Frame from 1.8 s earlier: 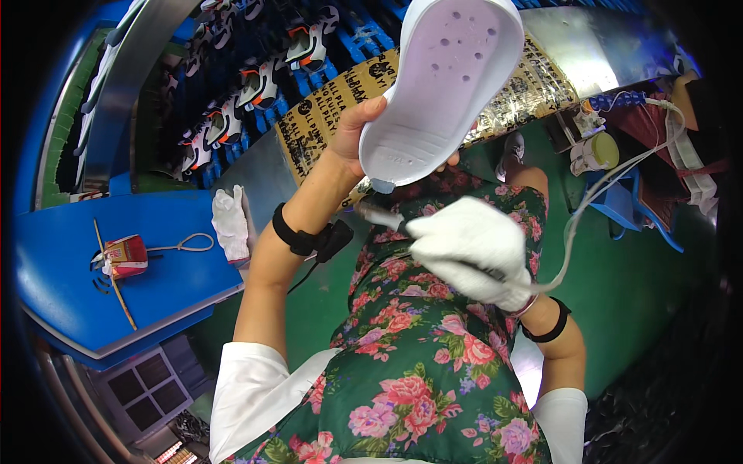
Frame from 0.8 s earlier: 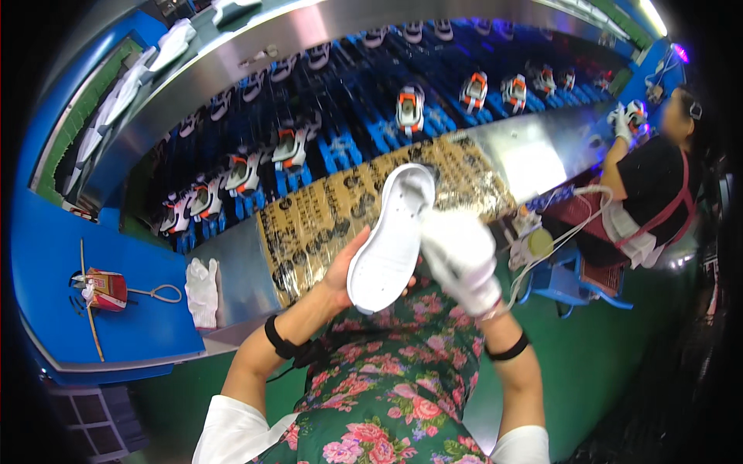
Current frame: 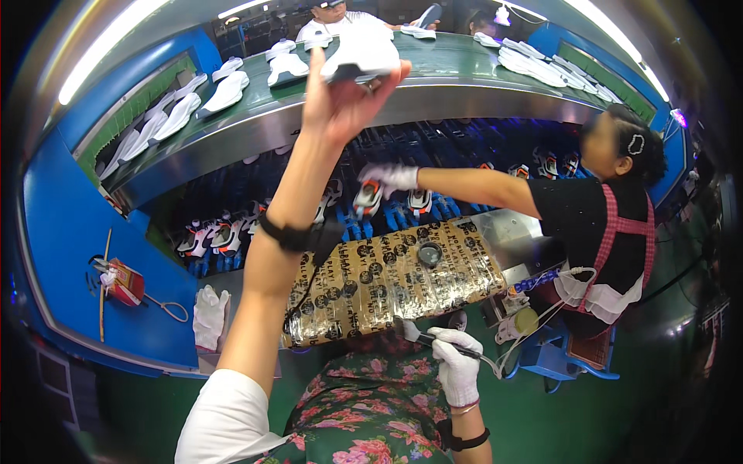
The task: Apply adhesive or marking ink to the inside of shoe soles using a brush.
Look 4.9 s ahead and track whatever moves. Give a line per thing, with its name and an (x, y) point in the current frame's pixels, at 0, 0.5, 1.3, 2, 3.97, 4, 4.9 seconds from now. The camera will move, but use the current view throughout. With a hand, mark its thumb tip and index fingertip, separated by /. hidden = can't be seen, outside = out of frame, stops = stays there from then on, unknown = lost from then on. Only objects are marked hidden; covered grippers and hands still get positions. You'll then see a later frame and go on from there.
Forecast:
black-handled brush with tube: (439, 341) (437, 334) (444, 312) (480, 297) (423, 302) (422, 302) (427, 305)
white shoe sole: (361, 52) (377, 51) (335, 61) stops
white shoe sole: (528, 66) (528, 66) (528, 66) (513, 69) (402, 320) (402, 319) (406, 327)
left hand: (310, 47)/(380, 44) (407, 67)/(397, 39) (478, 92)/(472, 71) (497, 74)/(485, 62) (365, 298)/(416, 307) (365, 298)/(415, 307) (379, 306)/(417, 313)
right hand: (436, 344)/(441, 336) (437, 336)/(441, 327) (440, 312)/(443, 304) (477, 296)/(478, 289) (422, 307)/(424, 295) (421, 308)/(422, 297) (428, 306)/(430, 297)

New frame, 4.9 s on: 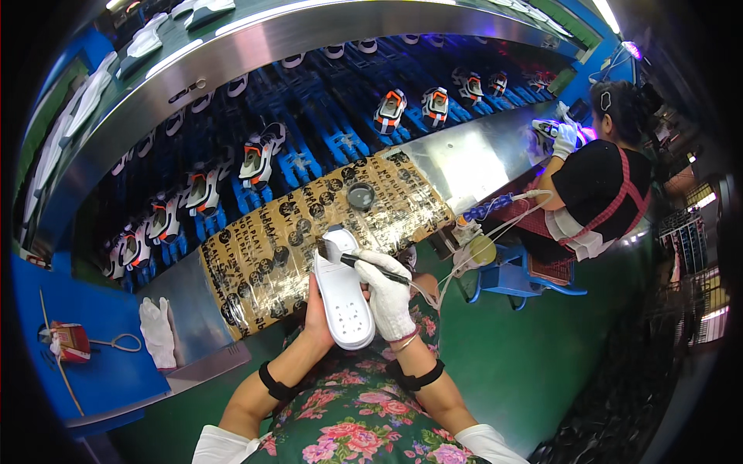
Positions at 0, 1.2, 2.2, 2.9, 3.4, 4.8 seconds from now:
black-handled brush with tube: (360, 263) (345, 261) (346, 263) (343, 264) (359, 269) (381, 274)
white shoe sole: (344, 291) (333, 283) (333, 282) (328, 287) (340, 290) (359, 288)
left hand: (309, 271)/(352, 270) (297, 266)/(334, 269) (297, 265)/(335, 269) (293, 267)/(336, 267) (306, 268)/(360, 279) (326, 266)/(379, 264)
right hand: (361, 265)/(361, 253) (344, 263)/(342, 254) (344, 263)/(343, 253) (343, 266)/(342, 257) (361, 273)/(363, 261) (383, 280)/(384, 267)

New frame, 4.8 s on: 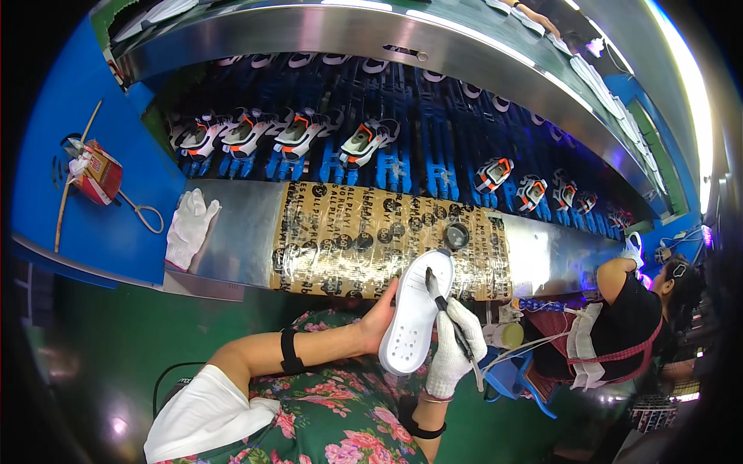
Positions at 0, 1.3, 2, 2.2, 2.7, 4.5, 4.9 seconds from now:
black-handled brush with tube: (446, 311) (467, 305) (425, 313) (464, 298) (423, 317) (394, 354) (418, 334)
white shoe sole: (416, 312) (419, 306) (413, 298) (417, 302) (417, 300) (425, 272) (430, 289)
left hand: (393, 275)/(436, 300) (391, 268)/(445, 304) (390, 264)/(431, 280) (389, 264)/(444, 293) (395, 267)/(434, 284) (410, 221)/(449, 272) (444, 248)/(445, 284)
right hand: (444, 318)/(453, 307) (461, 308)/(473, 299) (424, 321)/(430, 310) (455, 313)/(466, 303) (416, 330)/(425, 323) (399, 369)/(404, 361) (415, 348)/(418, 340)

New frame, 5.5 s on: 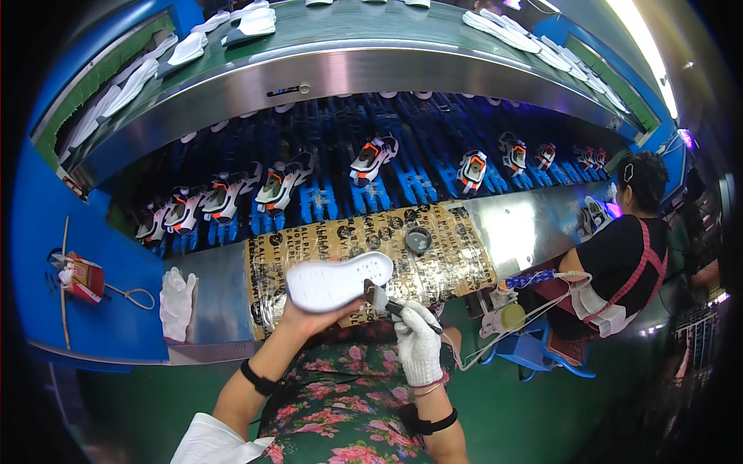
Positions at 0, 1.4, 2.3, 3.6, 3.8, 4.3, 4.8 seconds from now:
black-handled brush with tube: (401, 310) (395, 321) (396, 332) (399, 342) (389, 346) (418, 328) (434, 319)
white shoe sole: (339, 282) (378, 289) (369, 257) (419, 258) (424, 264) (432, 250) (405, 270)
left hand: (303, 262)/(339, 258) (355, 291)/(399, 282) (348, 256)/(405, 262) (383, 247)/(429, 263) (394, 250)/(428, 265) (396, 246)/(435, 254) (377, 250)/(413, 265)
right hand: (407, 313)/(408, 302) (399, 337)/(398, 324) (389, 352)/(391, 344) (407, 366)/(408, 356) (404, 375)/(392, 364) (417, 342)/(423, 338) (433, 328)/(437, 314)

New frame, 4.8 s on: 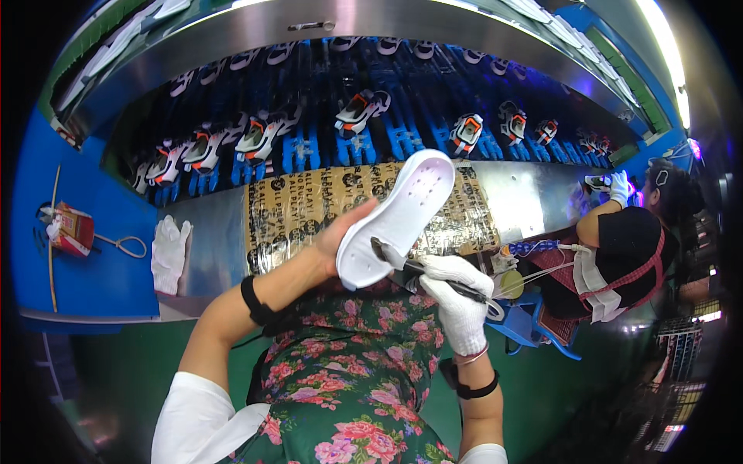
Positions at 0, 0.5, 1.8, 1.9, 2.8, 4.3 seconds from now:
black-handled brush with tube: (424, 271) (403, 287) (466, 210) stops
white shoe sole: (397, 219) (380, 232) outside stops
left hand: (368, 194)/(407, 214) (361, 214)/(393, 222) (473, 7)/outside (472, 16)/(456, 2) (471, 31)/(460, 1) (486, 9)/outside
right hand: (423, 282)/(427, 267) (403, 295)/(405, 286) (472, 213)/(478, 207) (469, 213)/(474, 206) (463, 215)/(465, 208) (467, 213)/(467, 206)

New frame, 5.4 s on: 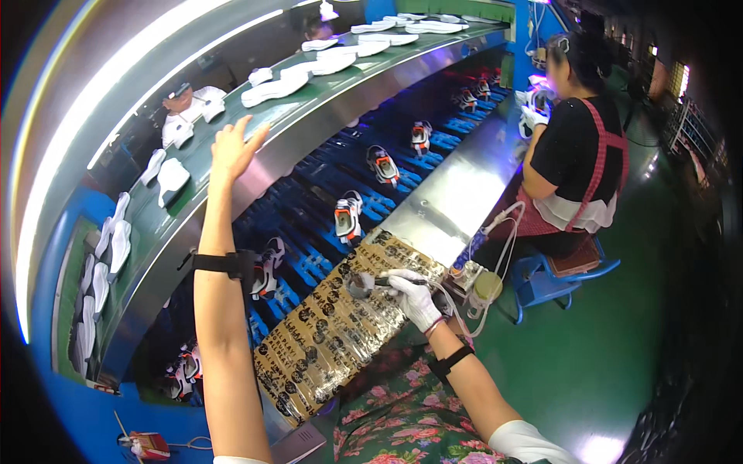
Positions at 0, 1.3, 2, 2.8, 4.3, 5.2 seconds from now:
white shoe sole: (274, 89) (274, 89) (274, 89) (274, 89) (278, 96) (316, 78)
left hand: (266, 131)/(247, 118) (269, 126)/(257, 126) (274, 126)/(259, 125) (275, 131)/(265, 126) (300, 105)/(294, 94) (308, 99)/(300, 85)

